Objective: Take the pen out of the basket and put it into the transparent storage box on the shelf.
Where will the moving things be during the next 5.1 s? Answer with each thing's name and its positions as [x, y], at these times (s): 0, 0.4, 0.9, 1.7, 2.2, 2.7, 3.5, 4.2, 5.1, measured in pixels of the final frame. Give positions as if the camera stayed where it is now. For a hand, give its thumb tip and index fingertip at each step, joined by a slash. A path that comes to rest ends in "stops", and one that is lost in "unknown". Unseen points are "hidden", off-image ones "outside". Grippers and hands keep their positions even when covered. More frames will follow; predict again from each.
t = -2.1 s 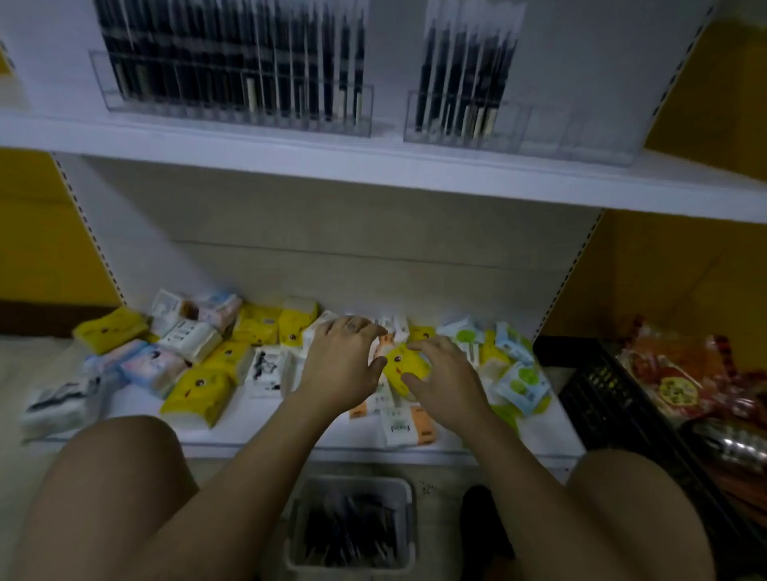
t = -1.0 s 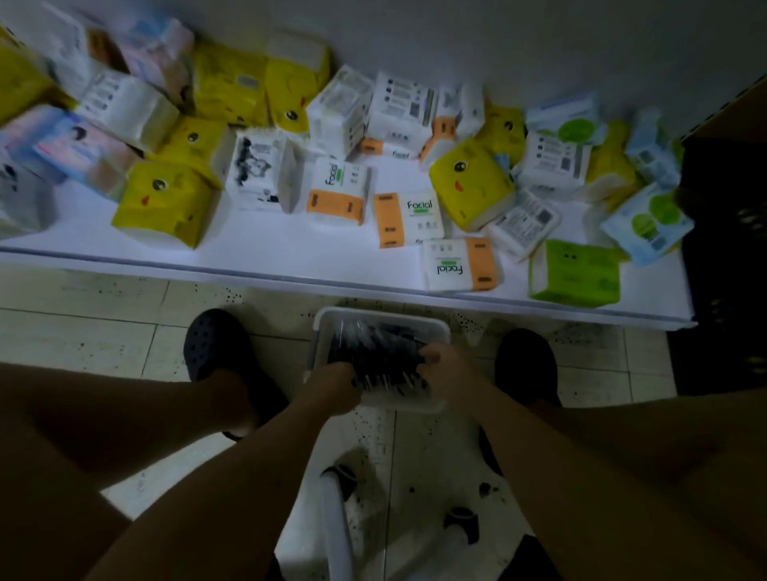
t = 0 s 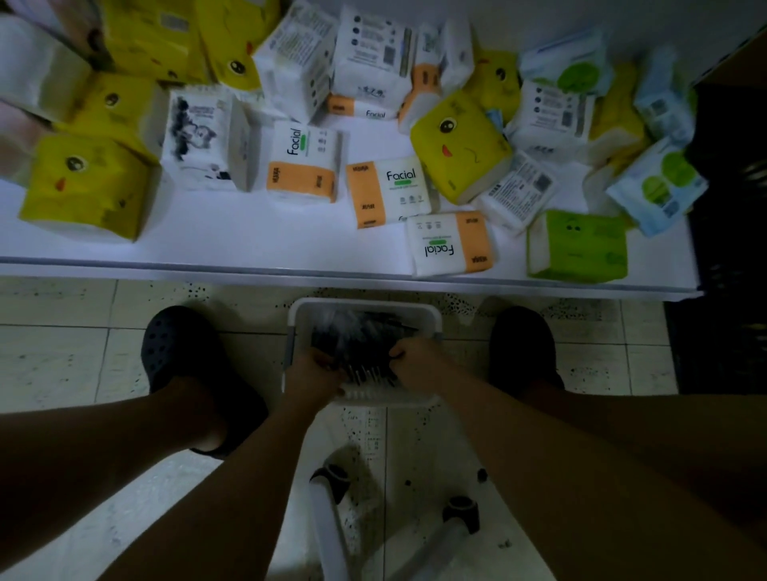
black pen with clear cap and cream end: hidden hidden [328, 347] [340, 327] [429, 279] outside hidden hidden hidden
black pen with clear cap: hidden hidden hidden [377, 325] [458, 334] outside hidden hidden hidden
left hand: [340, 375]/[335, 367] [319, 370]/[339, 360] [315, 365]/[328, 377] [345, 316]/[358, 330] [458, 263]/[457, 291] unknown
right hand: [392, 361]/[392, 364] [370, 361]/[373, 374] [377, 366]/[378, 369] [379, 341]/[380, 331] [451, 296]/[453, 296] unknown

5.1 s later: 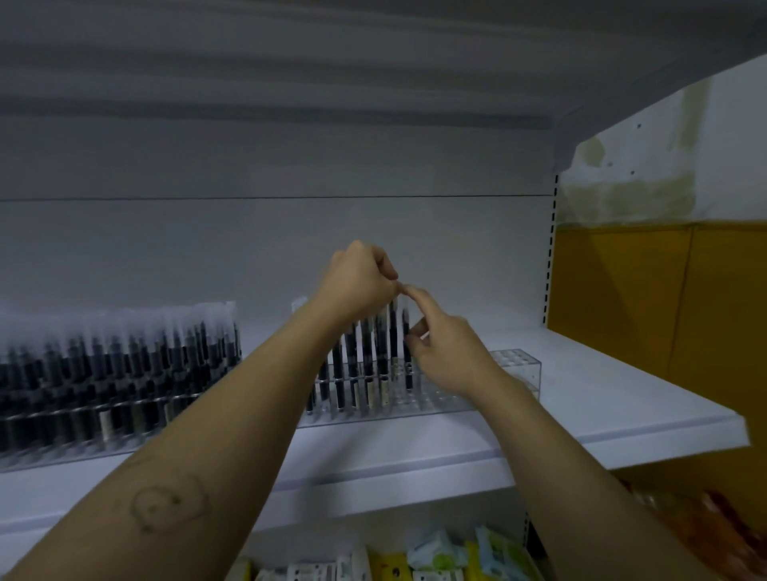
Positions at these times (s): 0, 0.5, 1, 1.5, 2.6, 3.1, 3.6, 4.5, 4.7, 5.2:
black pen with clear cap and cream end: [393, 335] [392, 342] [391, 353] hidden hidden hidden hidden hidden hidden hidden
left hand: [401, 279]/[394, 281] [397, 294]/[390, 287] [375, 361]/[379, 334] outside/[343, 570] outside outside outside outside outside outside
right hand: [407, 331]/[395, 279] [407, 348]/[410, 277] [402, 394]/[404, 326] outside/[371, 545] outside outside outside outside outside outside

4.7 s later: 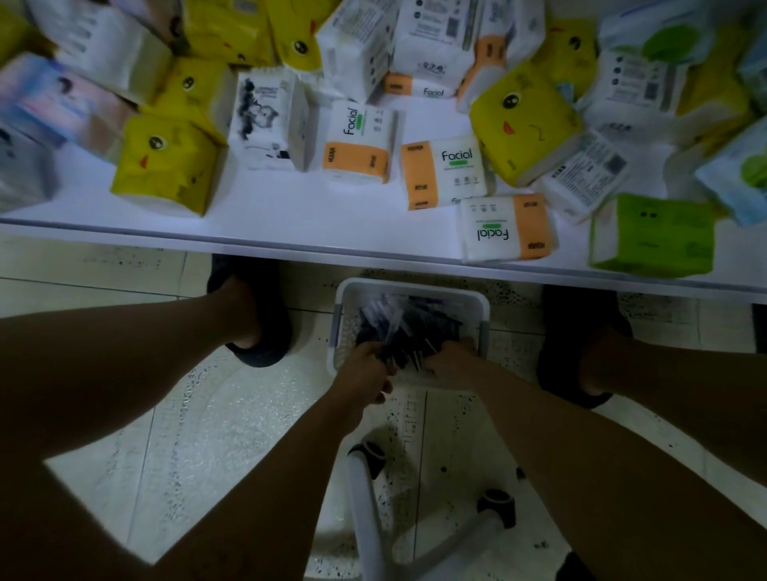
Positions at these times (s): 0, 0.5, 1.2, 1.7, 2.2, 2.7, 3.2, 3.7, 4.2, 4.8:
black pen with clear cap: hidden [405, 331] [421, 315] [470, 267] hidden hidden hidden hidden hidden hidden
black pen with clear cap and cream end: hidden hidden [454, 321] [533, 272] hidden hidden hidden hidden hidden hidden
left hand: [383, 367]/[390, 345] [391, 359]/[399, 341] [423, 316]/[431, 327] [486, 249]/[501, 267] unknown
right hand: [440, 356]/[435, 357] [436, 362]/[437, 368] [460, 347]/[449, 334] [544, 298]/[515, 297] unknown

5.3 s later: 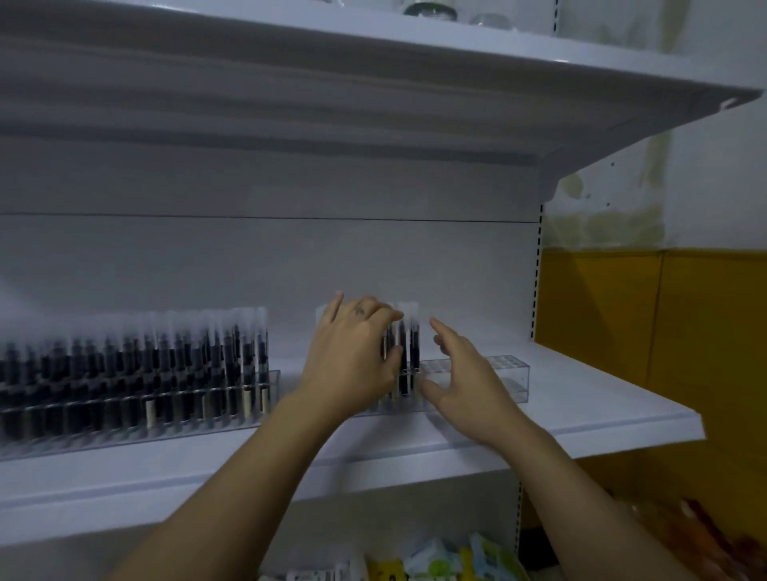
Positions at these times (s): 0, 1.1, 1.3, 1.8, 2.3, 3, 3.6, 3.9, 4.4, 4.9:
left hand: [401, 342]/[402, 307] outside outside outside outside outside outside outside outside outside
right hand: [413, 374]/[430, 312] outside outside outside outside outside outside outside outside outside

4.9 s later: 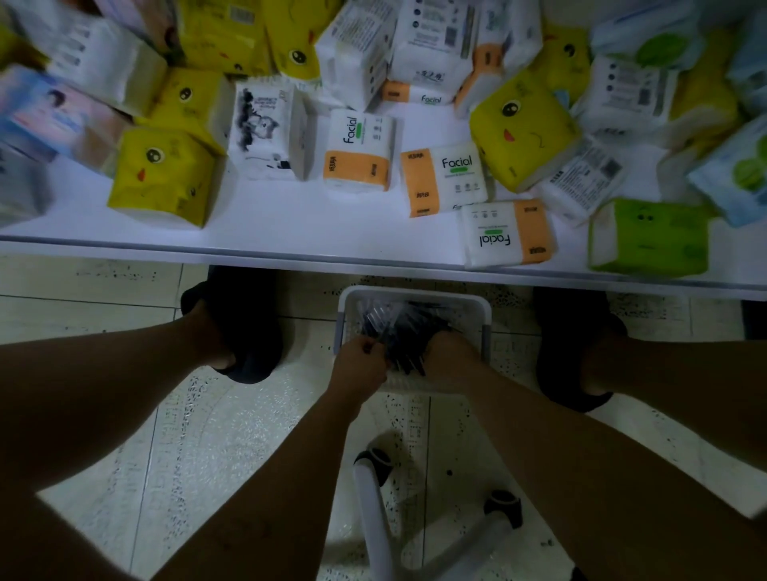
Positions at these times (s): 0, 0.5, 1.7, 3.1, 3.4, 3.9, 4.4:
black pen with clear cap: [373, 337] [389, 318] hidden hidden hidden hidden hidden
left hand: [378, 346]/[388, 356] [389, 328]/[392, 343] unknown
right hand: [428, 358]/[431, 362] [458, 355]/[439, 340] unknown

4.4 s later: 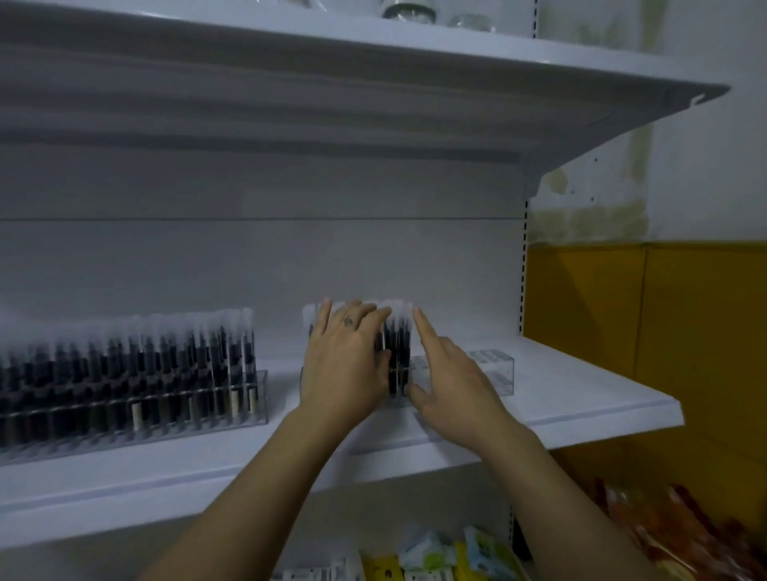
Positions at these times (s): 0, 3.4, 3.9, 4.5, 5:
left hand: [382, 348]/[386, 305] outside outside outside outside
right hand: [403, 382]/[420, 300] outside outside outside outside

